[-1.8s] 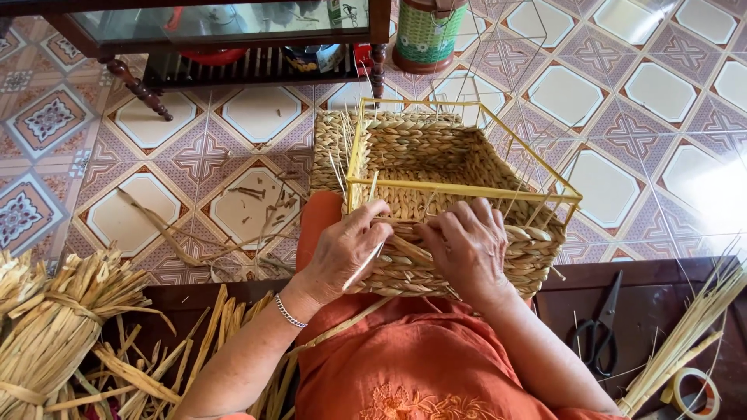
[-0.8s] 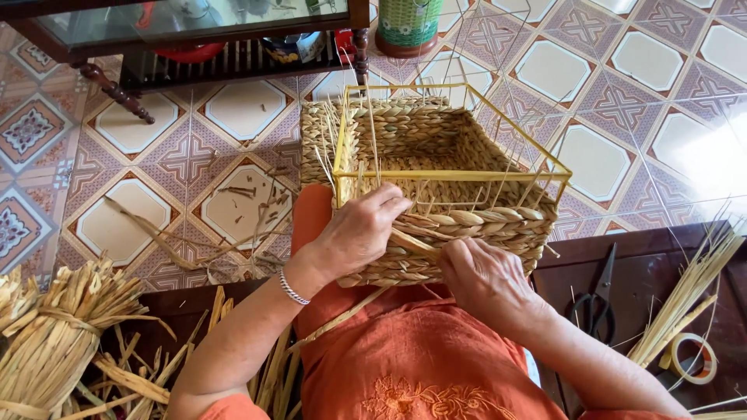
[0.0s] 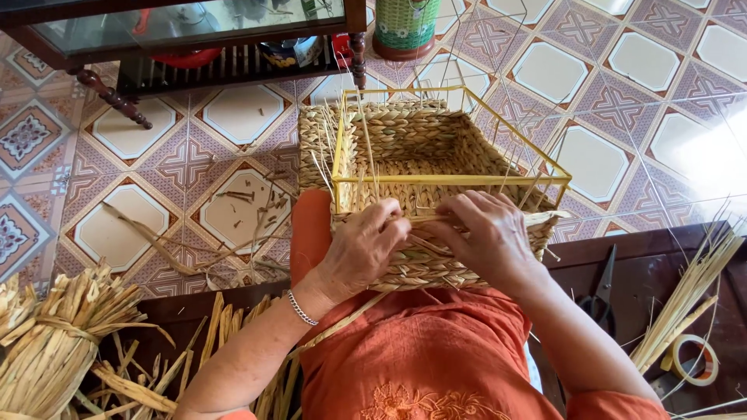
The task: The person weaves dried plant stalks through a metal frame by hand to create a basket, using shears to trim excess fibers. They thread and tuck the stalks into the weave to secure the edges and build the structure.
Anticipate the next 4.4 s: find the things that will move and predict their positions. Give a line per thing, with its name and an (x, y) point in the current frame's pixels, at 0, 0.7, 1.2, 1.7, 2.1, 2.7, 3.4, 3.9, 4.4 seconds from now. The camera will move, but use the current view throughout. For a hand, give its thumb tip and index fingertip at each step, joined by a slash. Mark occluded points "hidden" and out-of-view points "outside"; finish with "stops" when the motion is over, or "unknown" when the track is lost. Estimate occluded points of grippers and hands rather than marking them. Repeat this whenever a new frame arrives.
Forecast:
pale tapered dried stalk: (484, 218) (504, 247) (464, 239) (472, 270) (469, 279) (459, 274) (462, 280) (462, 268) (482, 275)
long golden dried stalk: hidden hidden hidden hidden hidden hidden (246, 323) (420, 277) hidden
thin white binding strip: (368, 146) (399, 182) hidden hidden hidden hidden hidden hidden hidden
left hand: (405, 227)/(400, 229) (409, 201)/(423, 184) (416, 248)/(432, 214) (419, 231)/(419, 226) (412, 223)/(414, 223) (255, 307)/(236, 296) (251, 320)/(248, 312) (408, 294)/(398, 281) (416, 229)/(417, 210)
right hand: (433, 222)/(444, 207) (437, 261)/(447, 232) (440, 235)/(448, 226) (444, 224)/(455, 216) (437, 222)/(460, 226) (433, 223)/(454, 226) (434, 228)/(451, 229) (415, 286)/(407, 265) unknown

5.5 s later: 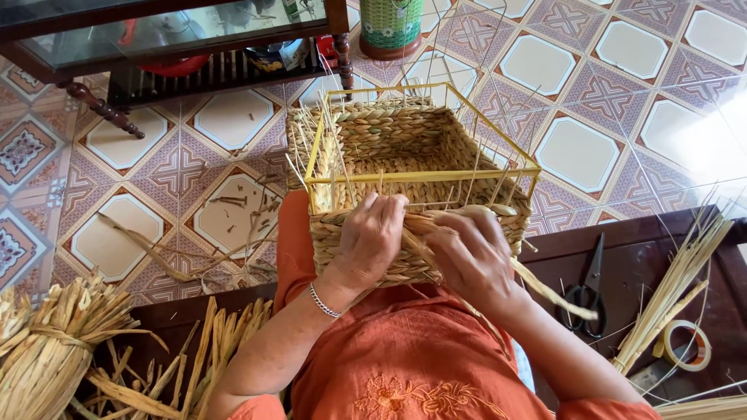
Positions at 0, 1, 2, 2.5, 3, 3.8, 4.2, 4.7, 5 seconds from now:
woven basket with yellow metal frame: (416, 187) (414, 181) (413, 170) (417, 175) (419, 165) (415, 174) (425, 159) (417, 170) (419, 172)
pale tapered dried stalk: (514, 267) (497, 257) (494, 248) (495, 247) (501, 251) (458, 235) (458, 235) (470, 243) (473, 252)
long golden dried stalk: (423, 224) (408, 174) (417, 257) (405, 194) (457, 164) (482, 197) (491, 203) (474, 228) (478, 231)
thin white binding strip: hidden hidden (408, 214) (375, 209) (345, 204) (331, 209) (348, 197) (355, 228) (367, 215)
left hand: (398, 206)/(400, 203) (395, 221)/(398, 204) (406, 215)/(409, 216) (402, 146)/(388, 139) (425, 207)/(413, 208) (439, 213)/(449, 215) (417, 129)/(422, 111) (436, 216)/(437, 190) (441, 210)/(445, 198)
right hand: (423, 248)/(433, 236) (412, 234)/(412, 223) (410, 239)/(415, 214) (413, 231)/(405, 211) (414, 235)/(406, 214) (477, 213)/(475, 195) (483, 221)/(485, 207) (474, 248)/(493, 239) (491, 251)/(509, 246)

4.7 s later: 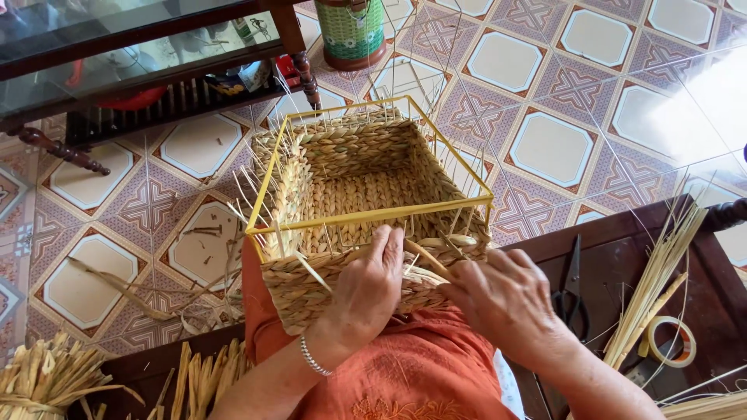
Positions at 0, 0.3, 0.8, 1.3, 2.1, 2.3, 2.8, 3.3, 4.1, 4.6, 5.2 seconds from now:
pale tapered dried stalk: (434, 280) (441, 285) (467, 312) (455, 304) (452, 301) (433, 287) (455, 301) (473, 273) (537, 256) (539, 291) (512, 280)
long golden dried stalk: (437, 264) (443, 264) (440, 216) (460, 242) (463, 272) (439, 287) (449, 253) (442, 247) (439, 251) (442, 254) (490, 245)
thin white binding strip: (315, 274) (329, 256) (330, 242) (305, 275) (287, 266) (289, 263) (285, 280) (274, 288) (360, 197) stops
left hand: (398, 253)/(396, 226) (405, 243)/(408, 229) (400, 245)/(402, 231) (388, 262)/(382, 237) (372, 241)/(379, 237) (386, 243)/(380, 243) (381, 234)/(380, 207) (384, 258)/(406, 230) (399, 249)/(393, 253) (401, 222)/(407, 205) (420, 262)/(429, 232)
right hand: (439, 285)/(456, 276) (457, 287)/(474, 281) (456, 202)/(472, 204) (471, 256)/(486, 266) (487, 282)/(502, 290) (464, 307)/(472, 312) (450, 257)/(464, 247) (428, 266)/(436, 252) (414, 234)/(440, 233) (424, 268)/(440, 245) (455, 236)/(461, 234)

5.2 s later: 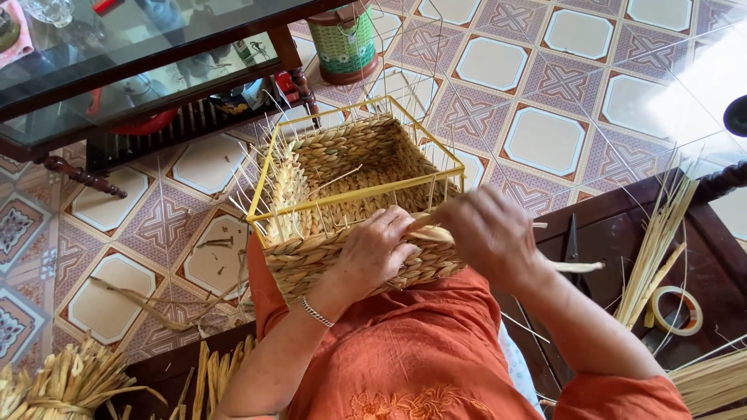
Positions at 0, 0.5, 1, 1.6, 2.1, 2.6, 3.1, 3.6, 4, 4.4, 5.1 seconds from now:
woven basket with yellow metal frame: (356, 201) (355, 201) (355, 200) (356, 199) (355, 200) (357, 199) (350, 203) (351, 206) (348, 203) (355, 207) (346, 218)
pale tapered dried stalk: (496, 252) (474, 216) (475, 247) (512, 230) (507, 210) (505, 236) (504, 237) (492, 186) (496, 191) (499, 197) (498, 220)
long golden dried stalk: (473, 222) (442, 237) (437, 227) (575, 234) (484, 258) (491, 267) (500, 241) (469, 229) (470, 235) (477, 242) (471, 266)
left hand: (411, 247)/(417, 217) (397, 228)/(397, 228) (407, 207)/(403, 191) (411, 217)/(420, 199) (431, 214)/(423, 206) (424, 212)/(419, 210) (425, 207)/(427, 188) (445, 213)/(436, 203) (431, 201)/(427, 202) (313, 255)/(296, 245) (257, 257)/(240, 239)
right hand: (439, 215)/(444, 212) (416, 215)/(441, 205) (440, 223)/(446, 221) (469, 231)/(474, 222) (453, 199)/(463, 190) (453, 217)/(468, 222) (459, 226)/(467, 213) (461, 193)/(464, 190) (468, 194)/(466, 195) (476, 197)/(475, 198) (478, 213)/(478, 215)

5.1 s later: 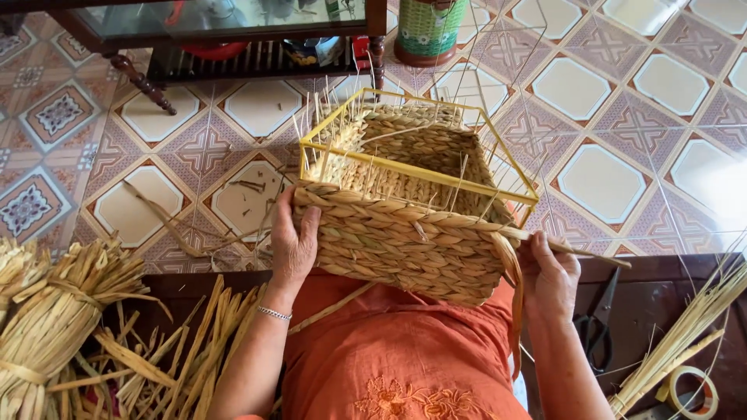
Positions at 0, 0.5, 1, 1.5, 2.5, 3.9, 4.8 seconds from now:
woven basket with yellow metal frame: (409, 198) (409, 193) (409, 194) (417, 192) (420, 187) (418, 192) (406, 192)
pale tapered dried stalk: (563, 249) (567, 233) (573, 240) (581, 234) hidden hidden hidden
long golden dried stalk: (516, 286) (521, 281) (522, 286) (513, 258) (611, 291) (645, 322) (480, 189)
long brownish dried stalk: hidden (226, 307) (255, 272) (484, 260) (513, 238) (659, 181) (539, 277)
left hand: (314, 209)/(300, 186) (250, 311)/(234, 316) (254, 288)/(255, 282) (457, 277)/(460, 269) (492, 241)/(494, 232) (508, 229)/(514, 208) (499, 229)/(492, 219)
right hand: (542, 236)/(541, 238) (543, 225)/(535, 227) (547, 232)/(542, 234) (509, 268)/(506, 251) (516, 235)/(527, 230) (559, 230)/(566, 225) (529, 217)/(542, 218)

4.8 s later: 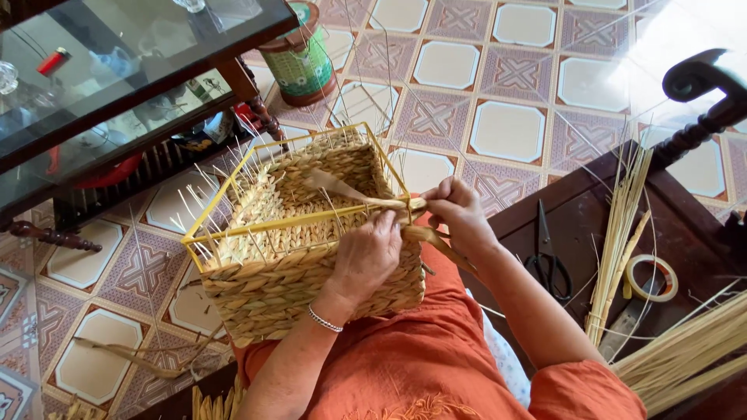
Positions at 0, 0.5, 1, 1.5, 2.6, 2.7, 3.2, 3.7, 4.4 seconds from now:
long golden dried stalk: (373, 202) (417, 199) (456, 211) (520, 195) (359, 250) (328, 267) (312, 278) (424, 316) (420, 318)
long brownish dried stalk: (455, 254) (462, 272) (462, 272) (471, 284) (447, 265) (462, 254) (556, 206) (470, 146) (463, 115)
left hand: (402, 229)/(396, 222) (409, 224)/(401, 224) (416, 220)/(408, 223) (420, 234)/(403, 223) (413, 236)/(409, 224) (406, 239)/(404, 228) (399, 242)/(397, 229) (400, 257)/(415, 235) (394, 225)/(389, 202)
right hand: (428, 204)/(439, 201) (439, 200)/(430, 209) (473, 186)/(460, 196) (455, 215)/(449, 207) (417, 307)/(433, 312) (416, 288)/(431, 284) (415, 216)/(412, 214) (417, 207)/(427, 193) (412, 209)/(413, 194)

